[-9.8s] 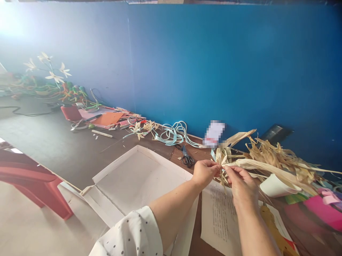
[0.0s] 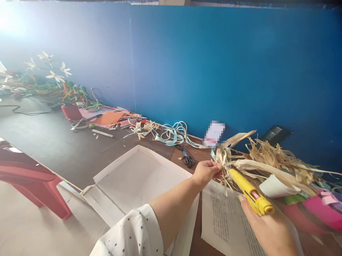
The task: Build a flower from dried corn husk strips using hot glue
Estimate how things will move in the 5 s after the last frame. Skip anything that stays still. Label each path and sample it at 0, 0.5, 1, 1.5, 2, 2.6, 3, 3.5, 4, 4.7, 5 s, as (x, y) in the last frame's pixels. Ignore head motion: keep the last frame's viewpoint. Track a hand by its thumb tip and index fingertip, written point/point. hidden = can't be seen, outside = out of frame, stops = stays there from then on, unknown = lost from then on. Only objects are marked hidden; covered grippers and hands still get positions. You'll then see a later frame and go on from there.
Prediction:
yellow hot glue gun: (251, 193) (266, 221) stops
left hand: (226, 165)/(221, 169) (225, 163)/(220, 169) (228, 164)/(222, 170) (221, 164)/(219, 168) (220, 167)/(219, 169) (221, 167)/(220, 170) (222, 167)/(220, 170) (221, 168)/(220, 170) (221, 169)/(220, 171) (218, 169)/(220, 171) (218, 169)/(220, 171)
right hand: (243, 200)/(244, 203) (276, 226)/(272, 218) (266, 196)/(263, 190) (223, 166)/(223, 167) (224, 167)/(223, 168) (224, 167)/(225, 168) (224, 167)/(225, 168) stops

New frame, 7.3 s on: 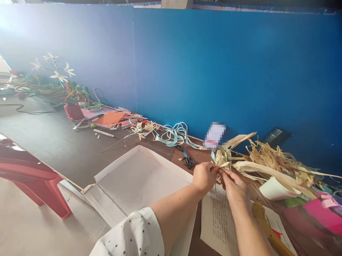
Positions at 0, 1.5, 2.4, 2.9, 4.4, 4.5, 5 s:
left hand: (217, 168)/(220, 170) (220, 168)/(223, 169) (225, 167)/(222, 169) (224, 174)/(221, 173) (224, 170)/(223, 171) stops
right hand: (220, 169)/(220, 168) (221, 169)/(221, 170) (225, 174)/(223, 172) (228, 182)/(225, 180) (223, 173)/(222, 171) stops

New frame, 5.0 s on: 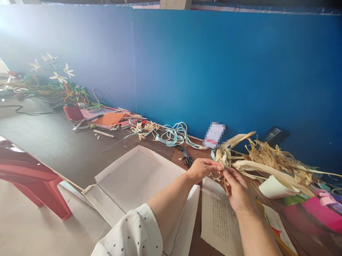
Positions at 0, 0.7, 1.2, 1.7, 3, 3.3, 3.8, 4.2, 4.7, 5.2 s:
right hand: (224, 170)/(222, 169) (224, 170)/(222, 169) (222, 169)/(222, 168) (222, 169)/(221, 167) (256, 214)/(255, 219) (253, 217)/(246, 218) (244, 198)/(240, 200) (227, 181)/(228, 185) (236, 178)/(234, 173) (238, 195)/(231, 195)

